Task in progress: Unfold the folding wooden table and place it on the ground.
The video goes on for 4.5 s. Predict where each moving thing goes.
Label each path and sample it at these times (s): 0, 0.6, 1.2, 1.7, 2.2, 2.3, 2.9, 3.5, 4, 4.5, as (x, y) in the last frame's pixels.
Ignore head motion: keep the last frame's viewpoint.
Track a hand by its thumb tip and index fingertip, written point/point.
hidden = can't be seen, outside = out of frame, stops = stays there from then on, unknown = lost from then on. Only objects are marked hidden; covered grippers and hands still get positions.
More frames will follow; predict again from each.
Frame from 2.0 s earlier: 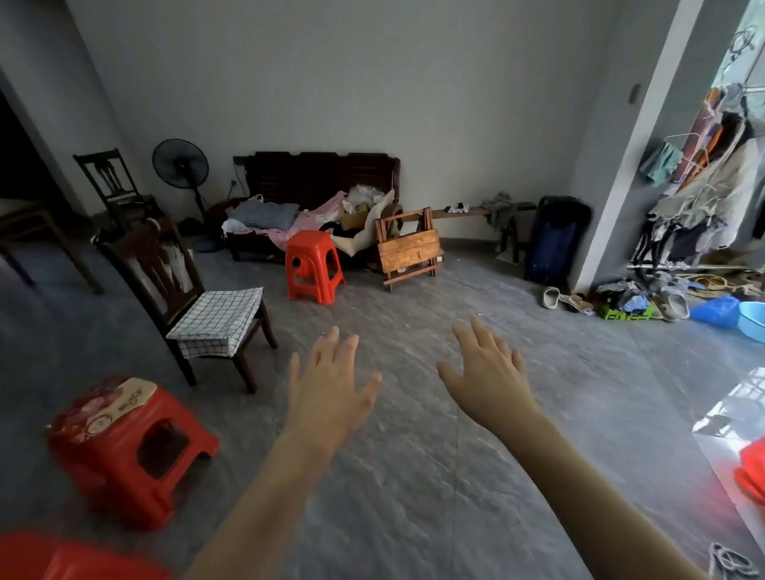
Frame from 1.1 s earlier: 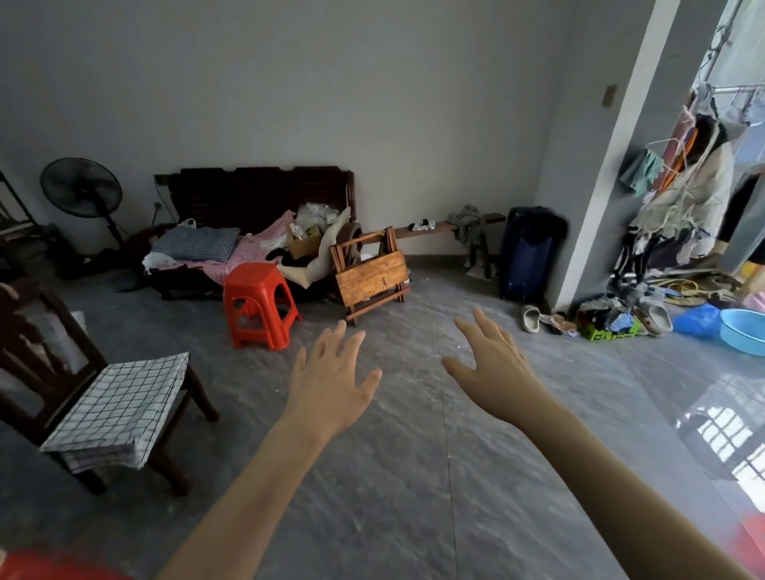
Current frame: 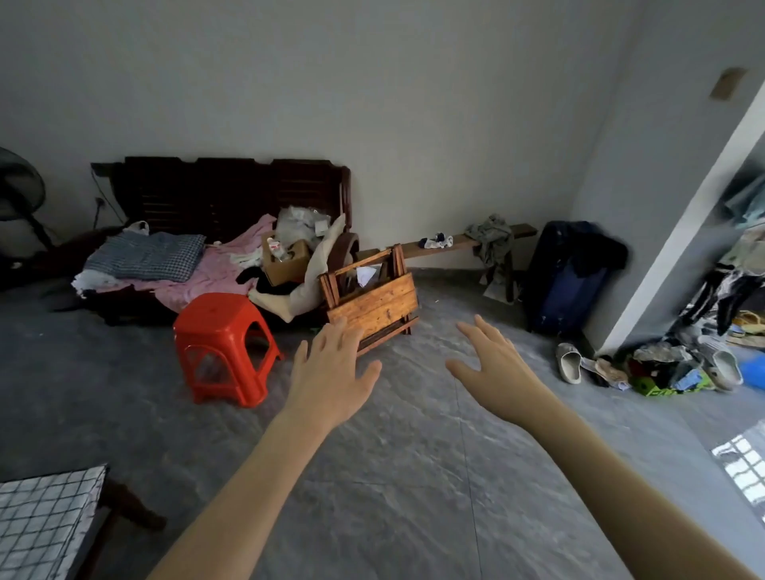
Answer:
left hand: (377, 357)/(360, 323) (395, 248)/(383, 233) (375, 219)/(366, 210) (370, 203)/(366, 199) (373, 216)/(367, 215) (372, 219)/(366, 218) (365, 257)/(359, 257) (364, 260)/(358, 269) (366, 262)/(363, 272) (375, 267)/(370, 276)
right hand: (446, 360)/(455, 318) (438, 243)/(444, 227) (408, 214)/(412, 205) (399, 204)/(403, 199) (398, 214)/(399, 211) (396, 219)/(396, 215) (383, 264)/(383, 261) (378, 292)/(376, 284) (381, 295)/(377, 285) (392, 305)/(387, 298)

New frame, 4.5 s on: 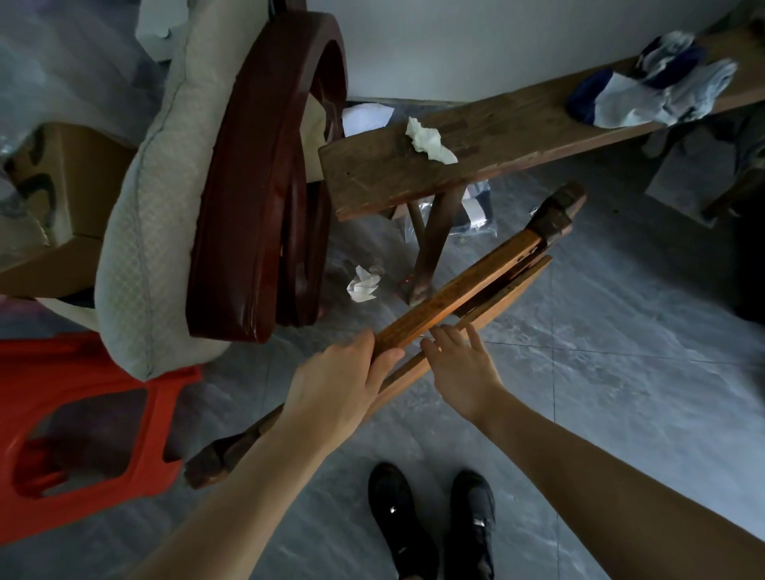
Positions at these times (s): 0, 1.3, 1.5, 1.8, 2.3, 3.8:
folding wooden table: (403, 347) (561, 511) (596, 544) (702, 567) outside outside
left hand: (400, 353)/(375, 359) (479, 463)/(458, 452) (498, 483)/(473, 462) (559, 528)/(520, 510) outside outside
right hand: (450, 393)/(432, 350) outside/(591, 540) outside outside outside outside

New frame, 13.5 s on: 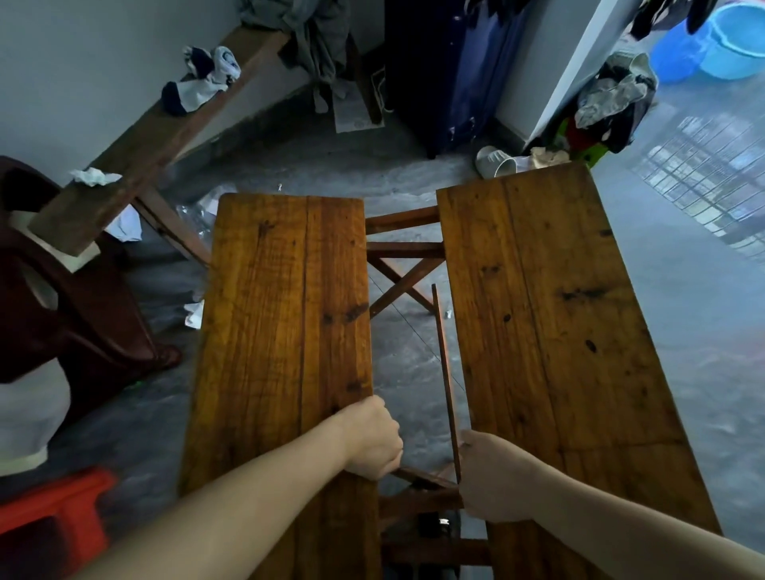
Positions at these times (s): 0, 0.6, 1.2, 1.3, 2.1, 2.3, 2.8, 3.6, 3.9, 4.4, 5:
folding wooden table: (412, 383) (413, 375) (410, 363) (410, 360) (413, 357) (413, 359) (422, 366) (422, 363) (422, 362) (388, 344) (389, 345)
left hand: (404, 453)/(370, 454) (416, 433)/(386, 438) (412, 421)/(384, 427) (409, 419)/(383, 424) (406, 417)/(398, 357) (410, 413)/(378, 345) (361, 418)/(355, 377) (328, 357)/(302, 371) (317, 345)/(309, 367) (295, 367)/(288, 373) (379, 486)/(358, 430)
right hand: (468, 498)/(478, 489) (468, 476)/(479, 469) (431, 462)/(444, 458) (433, 462)/(443, 455) (450, 424)/(442, 379) (442, 396)/(439, 356) (483, 421)/(463, 386) (489, 375)/(536, 326) (493, 372)/(543, 336) (456, 333)/(493, 289) (440, 442)/(434, 390)

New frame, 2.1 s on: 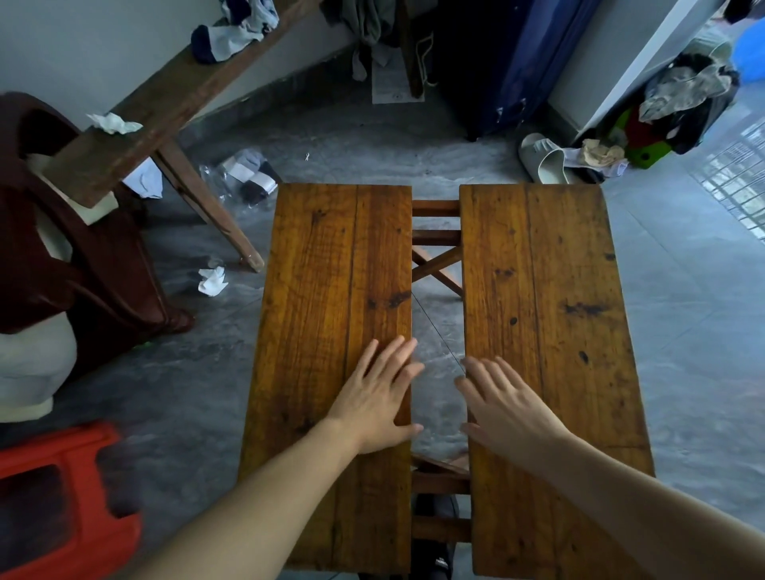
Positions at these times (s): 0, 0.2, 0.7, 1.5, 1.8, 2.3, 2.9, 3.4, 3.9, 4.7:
folding wooden table: (439, 359) (439, 361) (446, 368) (445, 363) (444, 363) (409, 338) (410, 340) (410, 340) (411, 345) (427, 360)
left hand: (424, 424)/(422, 356) (429, 419)/(401, 340) (373, 415)/(371, 370) (344, 344)/(314, 355) (333, 330)/(322, 351) (308, 351)/(299, 355) (384, 490)/(368, 428) (393, 536)/(384, 548) (402, 493)/(403, 491) (451, 533)/(444, 529)
right hand: (472, 437)/(468, 387) (467, 407)/(468, 362) (507, 438)/(488, 396) (518, 386)/(577, 340) (522, 384)/(583, 351) (486, 336)/(533, 292) (456, 453)/(455, 395) (490, 488)/(516, 480) (486, 453)/(488, 460) (520, 499)/(523, 501)

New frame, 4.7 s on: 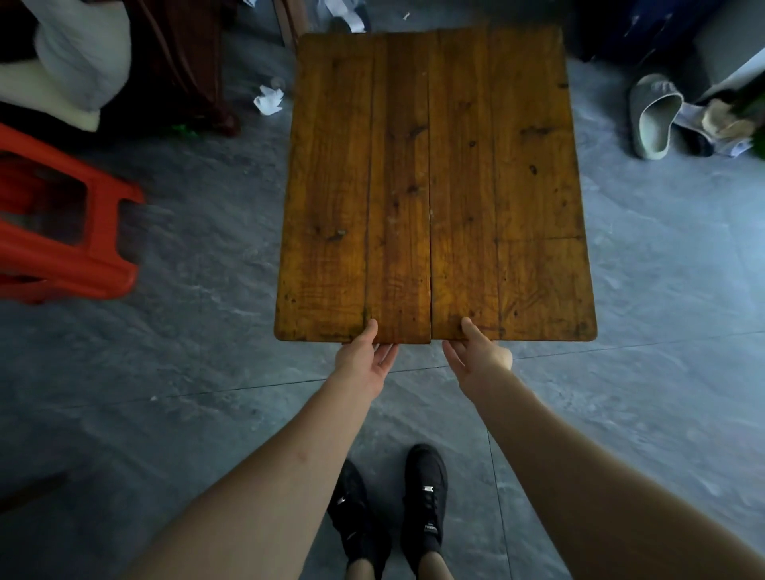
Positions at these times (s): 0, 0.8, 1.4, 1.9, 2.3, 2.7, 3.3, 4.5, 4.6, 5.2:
folding wooden table: (430, 179) (432, 253) (442, 303) stops
left hand: (380, 321)/(377, 328) (383, 407)/(378, 408) (409, 482)/(399, 474) (442, 552)/(438, 547) (405, 501)/(430, 441) (401, 503)/(432, 452) (396, 541)/(428, 485) outside/(446, 559) outside/(446, 563) outside/(449, 555)
right hand: (457, 316)/(459, 328) (465, 406)/(464, 417) (490, 487)/(491, 488) (488, 541)/(497, 525) (505, 499)/(487, 439) (521, 492)/(508, 438) (522, 530)/(510, 471) outside/(523, 538) outside/(522, 540) outside/(520, 538)

